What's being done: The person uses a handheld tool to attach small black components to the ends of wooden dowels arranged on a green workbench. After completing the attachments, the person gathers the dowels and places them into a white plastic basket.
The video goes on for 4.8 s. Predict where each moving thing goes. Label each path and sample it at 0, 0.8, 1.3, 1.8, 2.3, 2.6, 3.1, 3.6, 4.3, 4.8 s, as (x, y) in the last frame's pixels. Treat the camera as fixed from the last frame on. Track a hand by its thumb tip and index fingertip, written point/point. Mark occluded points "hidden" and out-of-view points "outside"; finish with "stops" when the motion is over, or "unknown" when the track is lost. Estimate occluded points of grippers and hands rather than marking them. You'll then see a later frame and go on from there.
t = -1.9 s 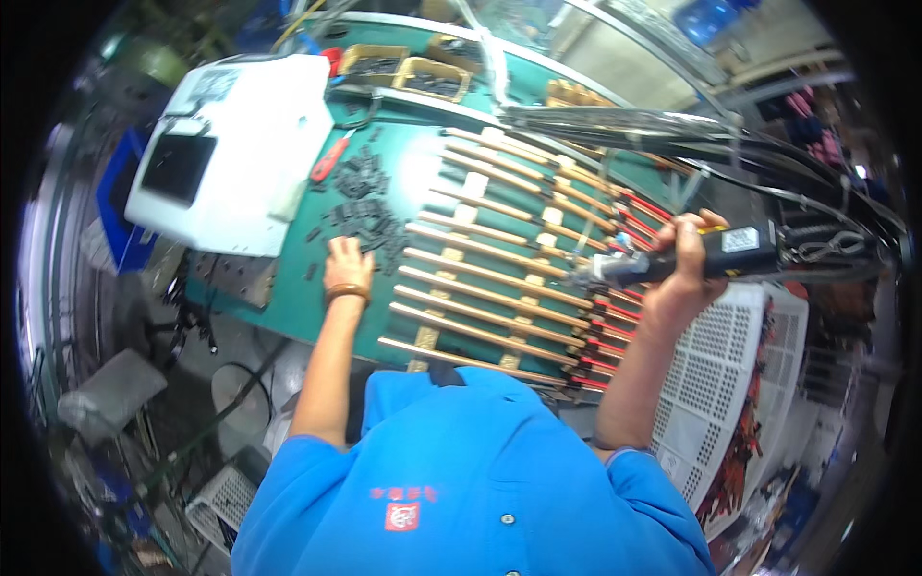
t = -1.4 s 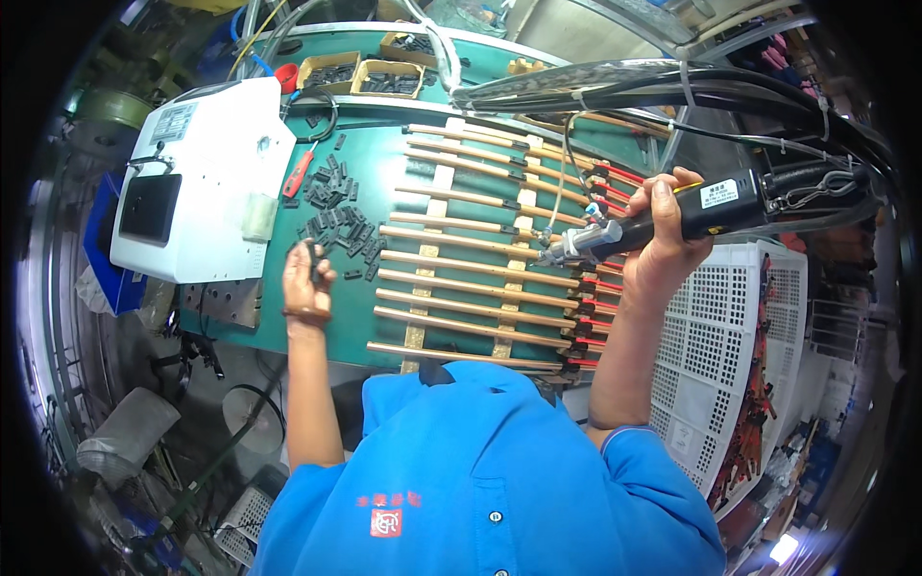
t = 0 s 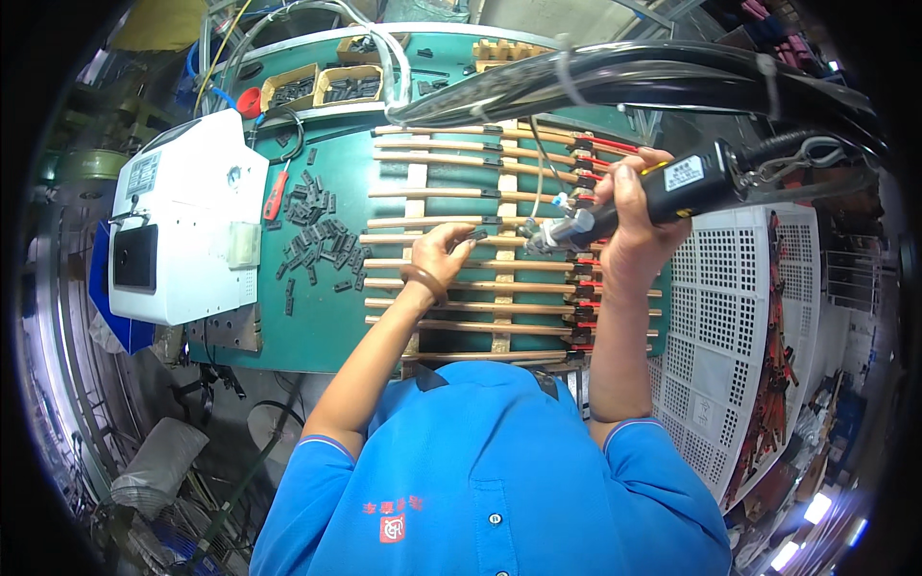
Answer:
black electric screwdriver: (648, 197) (598, 187) (576, 191) (552, 209) (567, 191) (639, 191) (635, 218) (621, 222) (587, 228) (588, 225)
left hand: (470, 243)/(470, 227) (480, 245)/(478, 239) (481, 244)/(478, 237) (479, 245)/(473, 242) (478, 243)/(474, 230) (462, 262)/(464, 237) (468, 261)/(475, 258) (468, 276)/(469, 261) (482, 271)/(479, 262) (483, 270)/(481, 261)
right hand: (618, 170)/(642, 151) (568, 162)/(590, 142) (546, 170)/(573, 150) (520, 201)/(548, 179) (534, 169)/(554, 154) (609, 161)/(635, 142) (602, 189)/(625, 172) (596, 195)/(615, 176) (560, 203)/(584, 187) (562, 201)/(585, 183)

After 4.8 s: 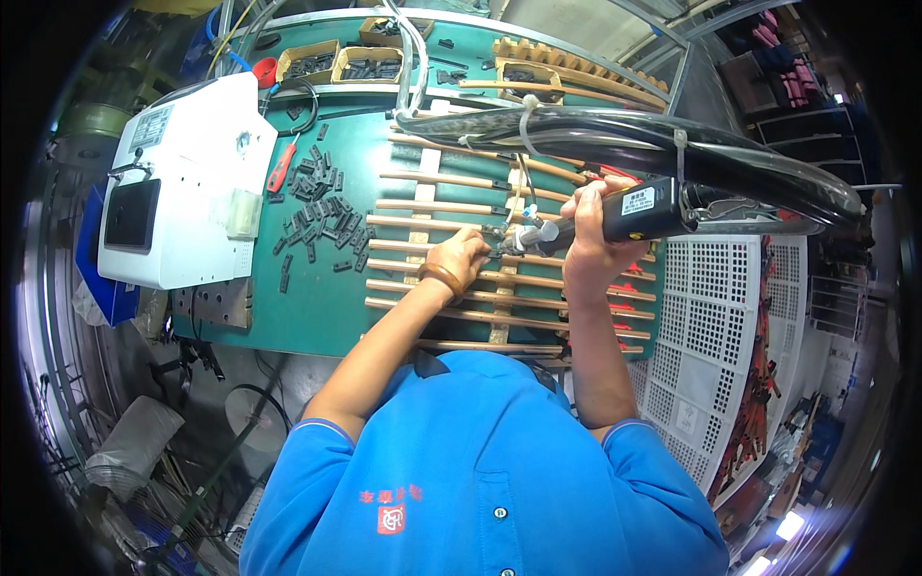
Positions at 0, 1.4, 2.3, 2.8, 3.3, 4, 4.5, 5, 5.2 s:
black electric screwdriver: (608, 217) (573, 243) (684, 221) (661, 250) (625, 264) (609, 263) (601, 263) (582, 266) (575, 264)
small black plastic clip: hidden hidden (467, 268) (479, 274) (490, 281) stops
left hand: (485, 260)/(484, 250) (481, 252)/(479, 244) (466, 272)/(474, 249) (479, 281)/(480, 261) (488, 284)/(486, 274) stops
right hand: (585, 192)/(609, 177) (549, 224)/(575, 215) (667, 187)/(688, 171) (641, 217)/(662, 198) (602, 236)/(630, 220) (589, 236)/(616, 220) (580, 235)/(608, 219) (556, 246)/(584, 231) (545, 243)/(571, 228)

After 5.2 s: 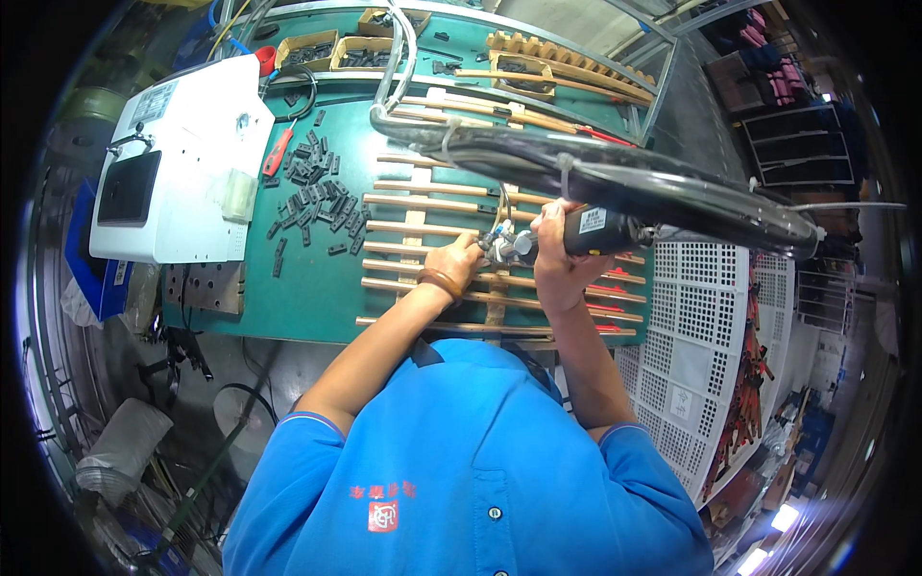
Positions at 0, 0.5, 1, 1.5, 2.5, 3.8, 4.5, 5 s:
black electric screwdriver: (573, 233) (580, 239) (571, 229) (595, 211) (626, 229) (589, 241) (588, 249) (586, 253)
right hand: (544, 214)/(569, 199) (558, 217)/(582, 202) (545, 208)/(574, 191) (574, 187)/(596, 173) (664, 246)/(631, 191) (561, 220)/(594, 204) (560, 227)/(596, 210) (560, 229)/(591, 214)

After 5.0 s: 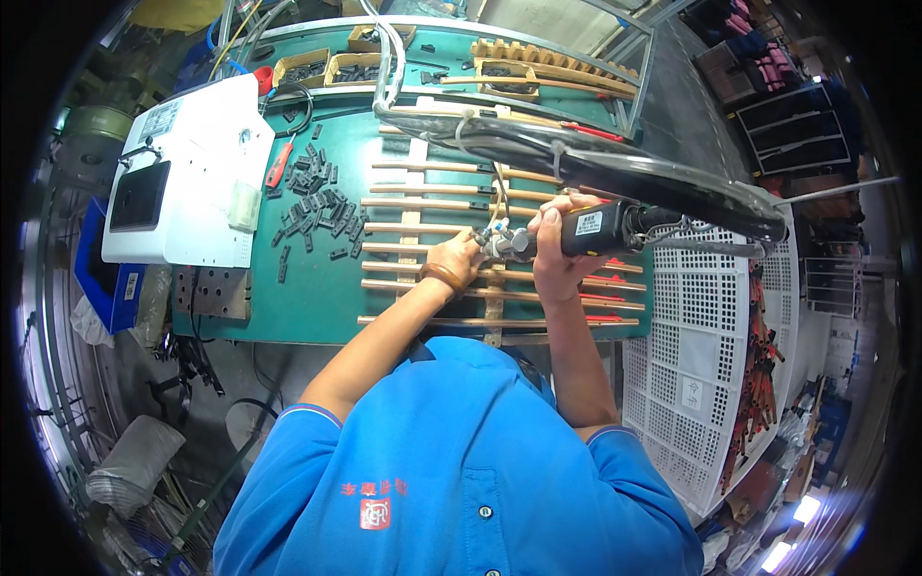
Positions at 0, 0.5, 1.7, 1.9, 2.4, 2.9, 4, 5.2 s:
black electric screwdriver: (569, 233) (563, 234) (603, 208) (602, 205) (579, 205) (578, 207) (577, 206) (569, 210)
right hand: (542, 212)/(570, 195) (532, 213)/(563, 197) (628, 218)/(612, 160) (590, 193)/(612, 157) (549, 187)/(578, 169) (548, 192)/(575, 172) (548, 190)/(575, 173) (534, 192)/(561, 176)

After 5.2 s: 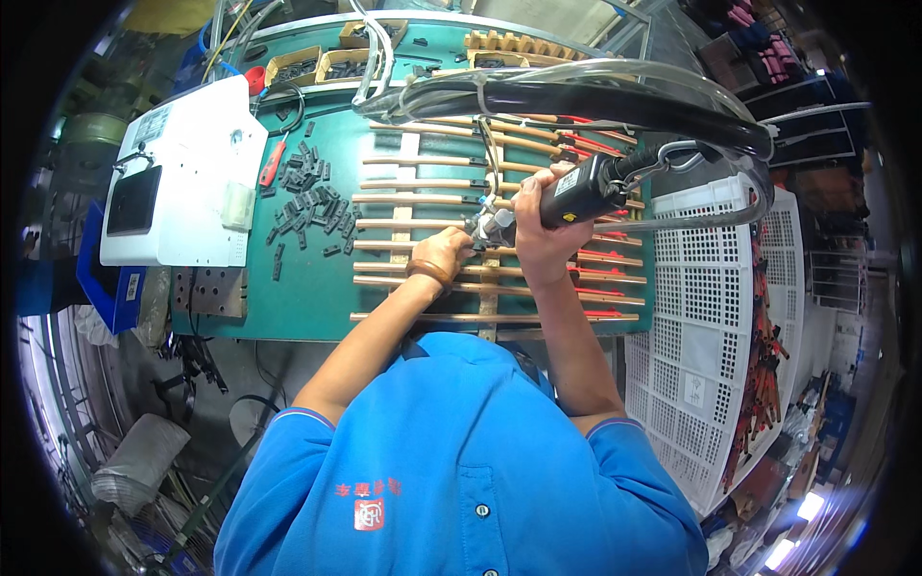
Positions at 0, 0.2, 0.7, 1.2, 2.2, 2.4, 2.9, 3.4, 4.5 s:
black electric screwdriver: (559, 202) (558, 197) (552, 205) (548, 196) (555, 187) (558, 180) (550, 192) (579, 181) (566, 201)
right hand: (522, 184)/(550, 166) (520, 182)/(543, 167) (514, 191)/(535, 176) (512, 187)/(539, 161) (559, 194)/(545, 157) (540, 171)/(549, 145) (510, 183)/(524, 173) (544, 161)/(567, 140) (528, 183)/(557, 164)

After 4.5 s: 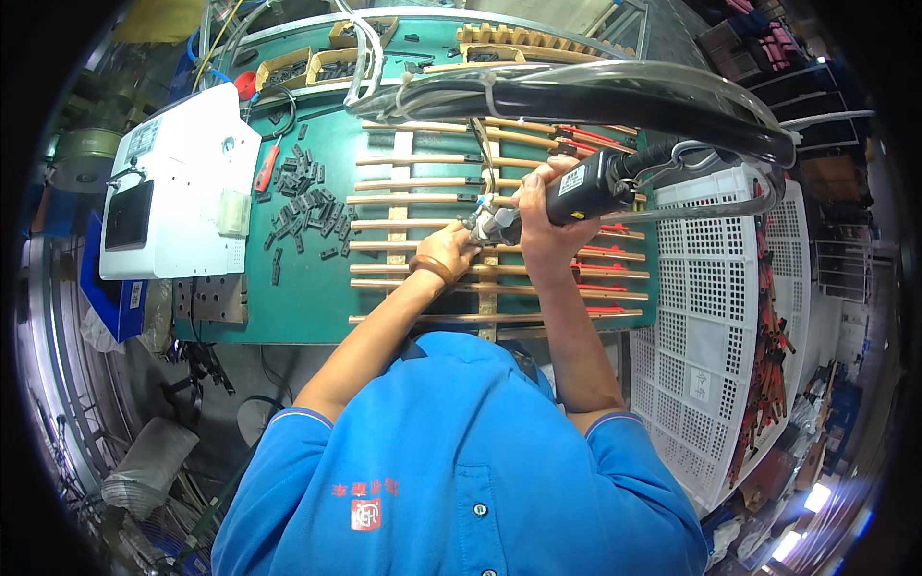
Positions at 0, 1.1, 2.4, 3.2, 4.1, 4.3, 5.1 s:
black electric screwdriver: (560, 200) (545, 195) (583, 190) (561, 203) (548, 199) (551, 200) (538, 189)
right hand: (520, 182)/(550, 161) (508, 174)/(526, 170) (551, 192)/(586, 145) (524, 184)/(552, 164) (509, 183)/(540, 161) (511, 186)/(543, 163) (504, 172)/(517, 173)

